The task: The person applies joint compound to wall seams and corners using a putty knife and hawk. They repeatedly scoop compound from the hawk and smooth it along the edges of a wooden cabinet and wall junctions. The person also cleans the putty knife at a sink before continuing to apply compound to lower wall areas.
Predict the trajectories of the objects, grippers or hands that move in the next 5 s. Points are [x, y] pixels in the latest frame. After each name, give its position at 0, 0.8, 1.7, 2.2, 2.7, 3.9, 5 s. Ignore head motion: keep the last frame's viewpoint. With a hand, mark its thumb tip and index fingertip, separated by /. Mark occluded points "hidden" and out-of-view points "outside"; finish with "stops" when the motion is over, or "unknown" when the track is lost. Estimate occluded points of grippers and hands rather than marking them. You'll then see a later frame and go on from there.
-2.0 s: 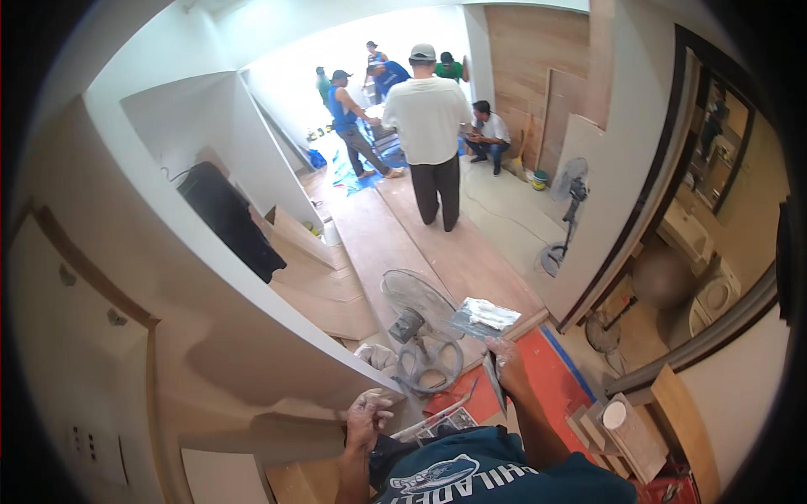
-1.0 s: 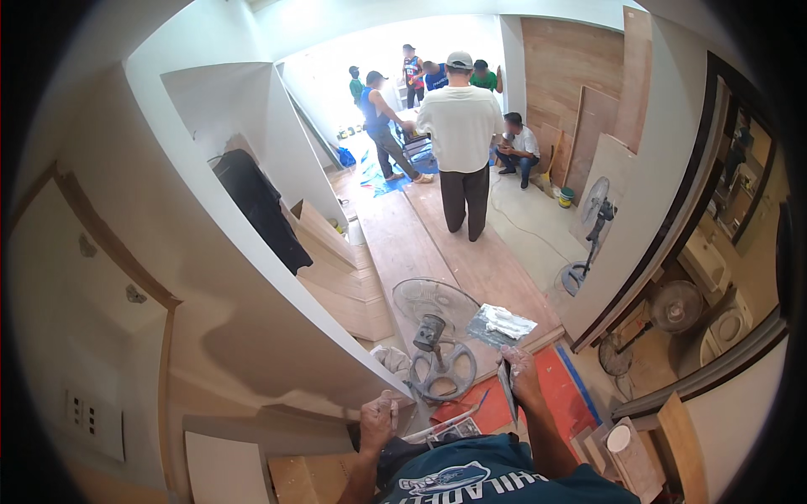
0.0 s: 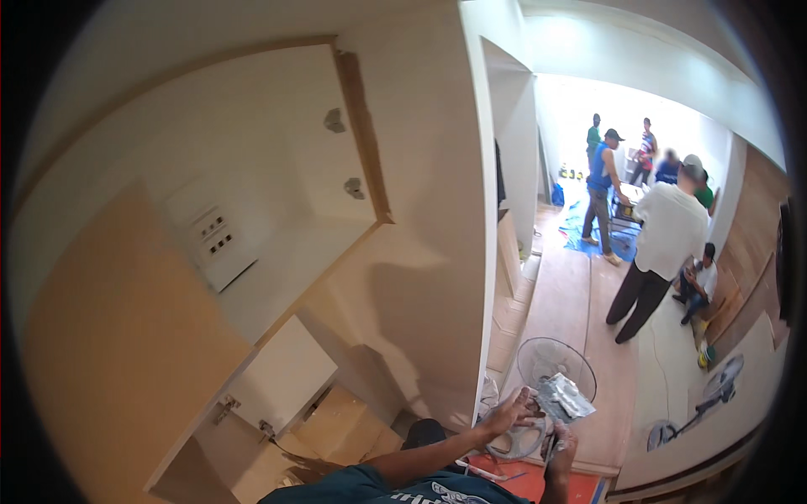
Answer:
metal hawk plate with joint compound: [562, 401] [463, 392] [410, 402] [418, 396] [423, 370] [415, 365] [374, 391]
flat metal putty knife: [551, 444] [489, 459] [499, 367] [487, 391] [505, 373] [508, 331] [497, 182]
left hand: [520, 387]/[532, 390] [434, 394]/[451, 385] [391, 390]/[408, 385] [402, 383]/[419, 378] [405, 350]/[424, 351] [391, 345]/[409, 344] [350, 374]/[372, 369]
right hand: [560, 422]/[549, 434] [484, 426]/[483, 440] [501, 377]/[502, 366] [494, 391]/[495, 381] [505, 387]/[497, 371] [505, 335]/[496, 325] [507, 179]/[506, 181]

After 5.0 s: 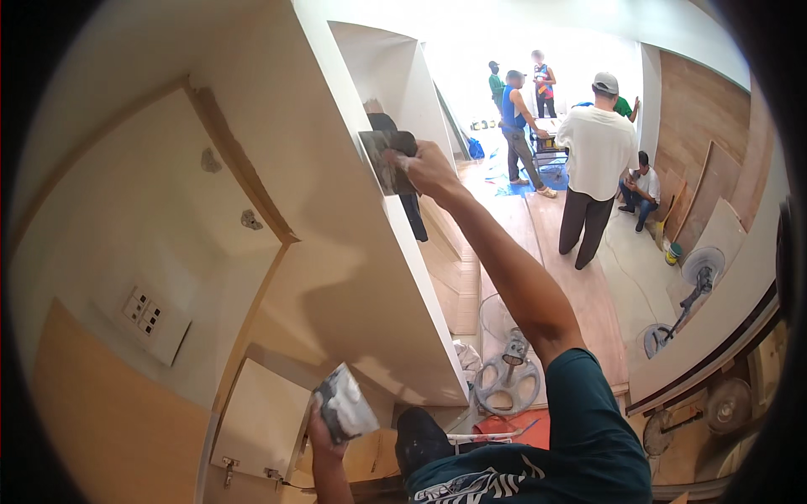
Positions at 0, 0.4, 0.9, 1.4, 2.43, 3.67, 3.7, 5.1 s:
metal hawk plate with joint compound: [344, 403] [378, 368] [374, 378] [397, 389] [382, 380] [242, 311] [243, 311] [232, 316]
flat metal putty knife: [388, 161] [458, 310] [426, 350] [435, 372] [415, 344] [221, 60] [222, 60] [289, 166]
left hand: [316, 396]/[335, 383] [343, 354]/[364, 344] [349, 360]/[362, 359] [365, 372]/[376, 377] [352, 359]/[360, 343] [214, 299]/[229, 308] [214, 299]/[229, 308] [205, 302]/[220, 311]
right hand: [397, 154]/[398, 156] [459, 314]/[454, 304] [441, 385]/[418, 377] [444, 394]/[429, 393] [434, 378]/[403, 374] [226, 81]/[207, 77] [226, 81]/[206, 77] [291, 183]/[269, 171]

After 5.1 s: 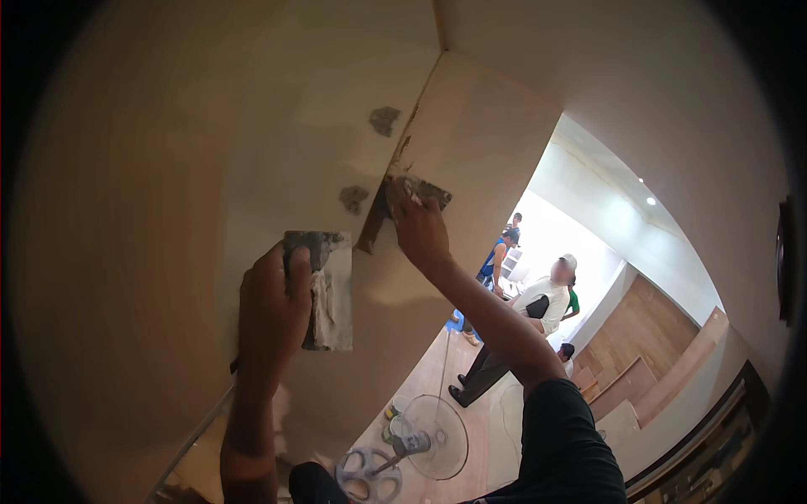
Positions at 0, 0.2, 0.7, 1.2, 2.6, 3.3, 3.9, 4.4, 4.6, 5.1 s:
metal hawk plate with joint compound: [318, 291] [320, 290] [317, 289] [320, 290] [320, 291] [319, 290] [321, 286] [364, 400] [349, 404] [310, 470]
flat metal putty knife: [419, 197] [430, 172] [458, 80] [410, 194] [453, 91] [396, 232] [385, 329] [417, 406] [443, 346] [466, 136]
left hand: [300, 248]/[294, 271] [299, 248]/[294, 273] [301, 249]/[297, 269] [304, 247]/[299, 265] [308, 249]/[302, 270] [297, 246]/[292, 270] [304, 256]/[299, 259] [342, 396]/[354, 390] [321, 396]/[331, 379] [283, 463]/[294, 446]
right hand: [405, 210]/[397, 183] [423, 184]/[411, 159] [455, 97]/[452, 78] [405, 212]/[399, 181] [448, 105]/[442, 86] [386, 247]/[381, 219] [395, 343]/[383, 327] [425, 411]/[423, 394] [441, 347]/[429, 328] [469, 153]/[453, 133]

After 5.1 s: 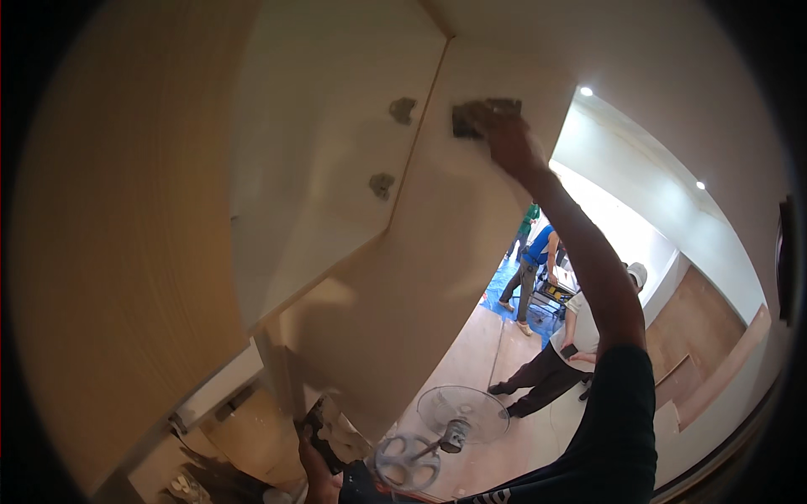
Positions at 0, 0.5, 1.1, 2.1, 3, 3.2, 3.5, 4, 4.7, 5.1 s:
metal hawk plate with joint compound: [333, 435] [343, 432] [377, 414] [337, 404] [360, 350] [350, 333] [374, 326] [362, 323] [326, 402] [320, 402]
flat metal putty knife: [485, 118] [435, 297] [441, 343] [435, 328] [425, 333] [435, 326] [443, 311] [435, 285] [487, 67] [482, 61]
left hand: [308, 425]/[322, 412] [313, 424]/[328, 412] [356, 399]/[369, 390] [307, 392]/[322, 382] [342, 313]/[348, 314] [328, 313]/[347, 311] [345, 303]/[363, 300] [336, 286]/[349, 283] [299, 383]/[312, 377] [297, 387]/[303, 379]
right hand: [490, 135]/[472, 116] [433, 306]/[423, 294] [455, 354]/[446, 332] [435, 338]/[431, 323] [432, 375]/[414, 360] [440, 354]/[438, 341] [447, 330]/[434, 315] [449, 312]/[429, 304] [475, 81]/[467, 57] [471, 77]/[459, 53]

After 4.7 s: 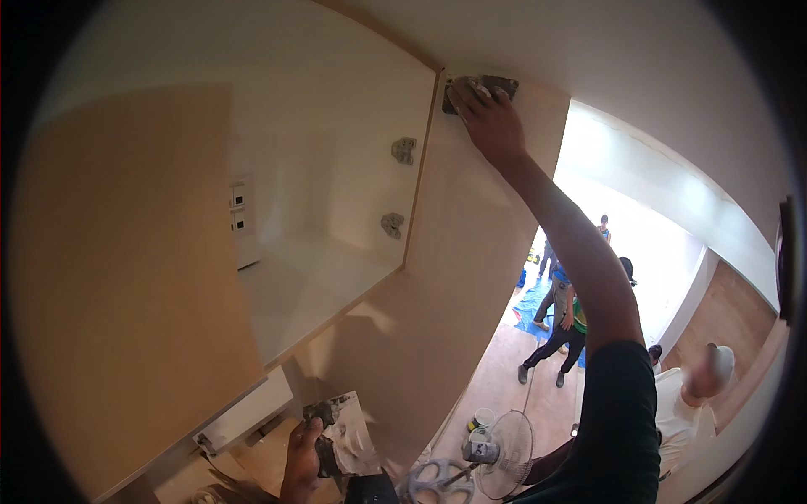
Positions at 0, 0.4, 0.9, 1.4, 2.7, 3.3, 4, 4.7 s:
metal hawk plate with joint compound: [342, 436] [337, 436] [334, 434] [338, 435] [359, 326] [347, 394] [365, 431] [369, 426]
flat metal putty knife: [479, 94] [474, 89] [472, 88] [467, 90] [461, 367] [509, 186] [468, 97] [463, 96]
left hand: [316, 419]/[330, 413] [314, 422]/[321, 415] [311, 420]/[315, 411] [313, 418]/[326, 414] [334, 333]/[333, 309] [316, 406]/[319, 389] [334, 434]/[337, 418] [339, 430]/[344, 418]
right hand: [469, 111]/[457, 88] [466, 107]/[450, 84] [463, 105]/[448, 82] [458, 106]/[445, 86] [480, 369]/[460, 352] [508, 208]/[487, 176] [484, 97]/[463, 83] [481, 94]/[458, 79]

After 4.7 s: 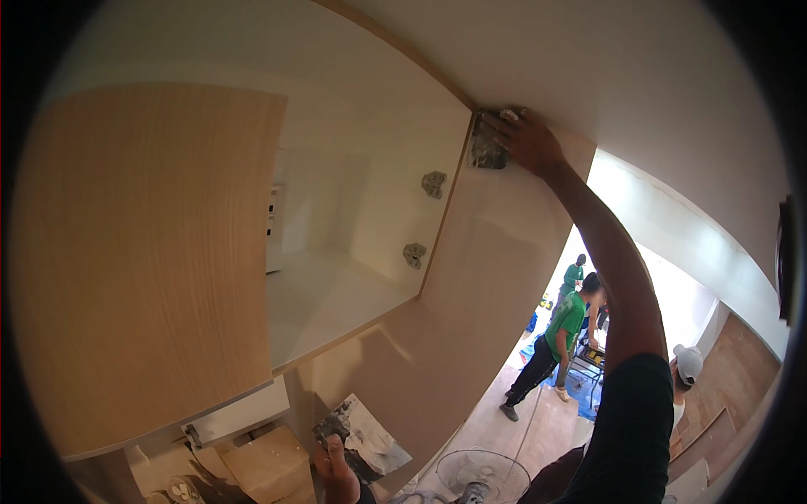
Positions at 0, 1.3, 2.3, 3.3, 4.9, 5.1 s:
metal hawk plate with joint compound: [362, 440] [362, 443] [359, 443] [340, 447] [361, 481] [382, 484]
flat metal putty knife: [490, 140] [494, 142] [510, 145] [487, 175] [431, 448] [427, 493]
left hand: [333, 439]/[339, 429] [332, 437]/[339, 433] [328, 435]/[340, 426] [318, 438]/[337, 427] [337, 471]/[352, 464] [365, 473]/[380, 470]
right hand: [507, 140]/[487, 123] [509, 145]/[489, 128] [523, 139]/[512, 130] [506, 196]/[489, 162] [432, 449]/[431, 437] [424, 499]/[425, 482]

